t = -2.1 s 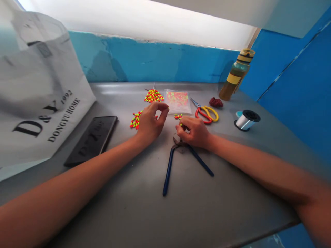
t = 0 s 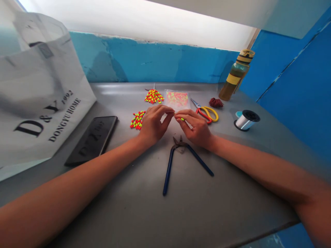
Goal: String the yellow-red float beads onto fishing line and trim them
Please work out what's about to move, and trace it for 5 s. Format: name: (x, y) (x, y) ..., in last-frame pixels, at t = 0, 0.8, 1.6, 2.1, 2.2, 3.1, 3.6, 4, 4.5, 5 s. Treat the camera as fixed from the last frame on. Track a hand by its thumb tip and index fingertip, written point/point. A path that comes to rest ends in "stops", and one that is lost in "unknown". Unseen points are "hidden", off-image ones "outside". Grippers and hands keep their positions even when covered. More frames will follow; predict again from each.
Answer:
left hand: (171, 115)/(173, 115) (167, 111)/(169, 111) (162, 117)/(170, 102) (174, 117)/(175, 100) (174, 116)/(175, 100) (177, 120)/(177, 118) (175, 117)/(175, 117) (178, 120)/(178, 118) (176, 118)/(175, 118) (175, 117)/(175, 118)
right hand: (180, 121)/(173, 121) (176, 125)/(173, 128) (180, 118)/(176, 117) (180, 116)/(177, 116) (180, 117)/(176, 117) (178, 120)/(171, 120) (184, 114)/(176, 113) (181, 117)/(177, 120) (186, 115)/(181, 120) (185, 118)/(178, 123)

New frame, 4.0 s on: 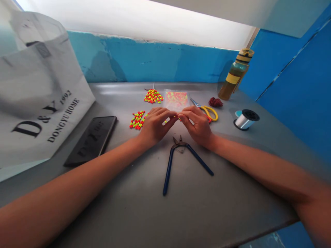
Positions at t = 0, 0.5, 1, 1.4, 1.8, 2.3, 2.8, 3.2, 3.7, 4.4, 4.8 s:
left hand: (178, 119)/(177, 117) (176, 118)/(175, 118) (175, 117)/(175, 118) (174, 117)/(174, 118) (174, 117)/(173, 118) (174, 116)/(173, 117) (175, 117)/(174, 117) (175, 117)/(175, 117) (169, 112)/(169, 112) (176, 118)/(175, 118) (173, 114)/(172, 114)
right hand: (180, 117)/(177, 119) (185, 114)/(180, 120) (185, 118)/(178, 123) (181, 122)/(177, 127) (180, 121)/(178, 128) (178, 120)/(178, 126) (178, 120)/(177, 117) (181, 117)/(179, 119) (183, 117)/(183, 121) (177, 118)/(178, 119) (181, 116)/(180, 119)

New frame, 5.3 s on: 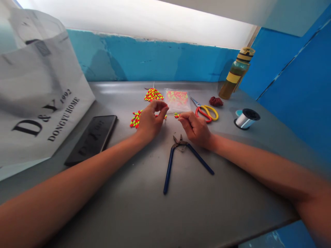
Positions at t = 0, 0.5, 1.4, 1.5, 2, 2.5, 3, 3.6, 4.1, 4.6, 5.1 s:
fishing line strung with yellow-red beads: (165, 118) (162, 122) (160, 120) (160, 120) (160, 119) (159, 119) (179, 119) (173, 118) (169, 120) stops
left hand: (167, 108)/(167, 108) (165, 108)/(164, 108) (177, 119)/(178, 120) (176, 118)/(176, 120) (151, 103)/(155, 110) (149, 100)/(154, 106) (179, 123)/(181, 105) (180, 124)/(180, 104) (178, 122)/(178, 105) (178, 118)/(177, 114) (178, 119)/(177, 121)
right hand: (181, 121)/(179, 122) (179, 131)/(178, 131) (181, 117)/(179, 117) (180, 117)/(179, 117) (187, 112)/(179, 106) (183, 114)/(177, 110) (184, 113)/(178, 109) (184, 115)/(176, 109) (184, 116)/(176, 109) (188, 113)/(179, 102) (190, 114)/(180, 105)

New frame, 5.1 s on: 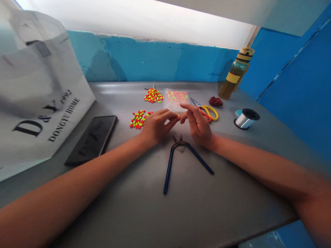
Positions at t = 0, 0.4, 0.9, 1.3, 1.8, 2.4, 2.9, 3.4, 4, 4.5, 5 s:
fishing line strung with yellow-red beads: (166, 121) (166, 121) (165, 121) (162, 119) (164, 119) (165, 121) (165, 120) (161, 117) (162, 119) (163, 121) (160, 116)
left hand: (178, 119)/(177, 121) (178, 120)/(179, 121) (174, 116)/(175, 116) (173, 115)/(173, 115) (175, 116)/(175, 117) (176, 117)/(176, 118) (176, 117)/(175, 118) (173, 114)/(172, 113) (177, 118)/(177, 117) (177, 117)/(177, 116) (172, 112)/(172, 111)
right hand: (189, 114)/(179, 106) (187, 115)/(177, 109) (181, 117)/(174, 110) (175, 120)/(175, 120) (183, 121)/(179, 125) (181, 124)/(182, 131) (180, 125)/(183, 132) (179, 118)/(189, 130) (180, 116)/(177, 105) (184, 114)/(184, 120) (185, 116)/(185, 121)

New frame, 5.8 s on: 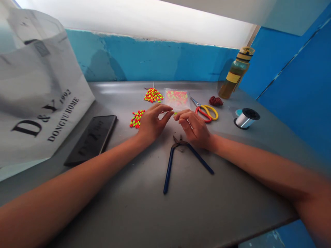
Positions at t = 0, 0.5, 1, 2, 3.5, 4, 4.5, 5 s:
red and yellow handled scissors: (205, 111) (205, 111) (205, 111) (205, 111) (203, 109) (213, 88) (200, 110) (197, 123)
fishing line strung with yellow-red beads: (161, 116) (164, 123) (170, 114) (149, 128) (158, 131) (160, 131) (158, 130) (156, 129)
left hand: (172, 113)/(173, 112) (174, 120)/(177, 121) (175, 108)/(175, 115) (171, 111)/(168, 117) (171, 106)/(172, 108) (172, 106)/(173, 106) (168, 103)/(166, 104) (164, 100)/(161, 100)
right hand: (182, 122)/(180, 125) (184, 114)/(184, 119) (182, 112)/(184, 118) (199, 106)/(196, 111) (201, 112)/(208, 103) (201, 84)/(203, 83) (184, 114)/(191, 116) (176, 114)/(193, 137)

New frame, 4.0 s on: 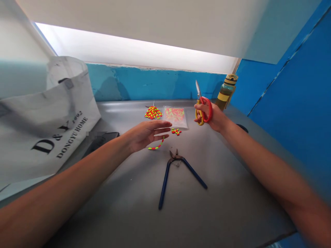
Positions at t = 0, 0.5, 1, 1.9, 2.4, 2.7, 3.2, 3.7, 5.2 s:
red and yellow handled scissors: (203, 109) (189, 130) (187, 141) (184, 140) (183, 140) (183, 140) (180, 141) (187, 126) hidden
left hand: (168, 124)/(169, 124) (165, 122)/(164, 122) (161, 119)/(159, 119) (166, 124)/(168, 123) (166, 124)/(168, 123) (166, 124)/(169, 123) (166, 125)/(167, 124) (164, 125)/(164, 124) (166, 126)/(165, 126)
right hand: (193, 106)/(195, 104) (176, 133)/(183, 134) (170, 133)/(185, 153) (174, 143)/(180, 143) (173, 143)/(176, 141) (173, 143)/(176, 141) (174, 144)/(176, 142) (174, 119)/(177, 119) unknown

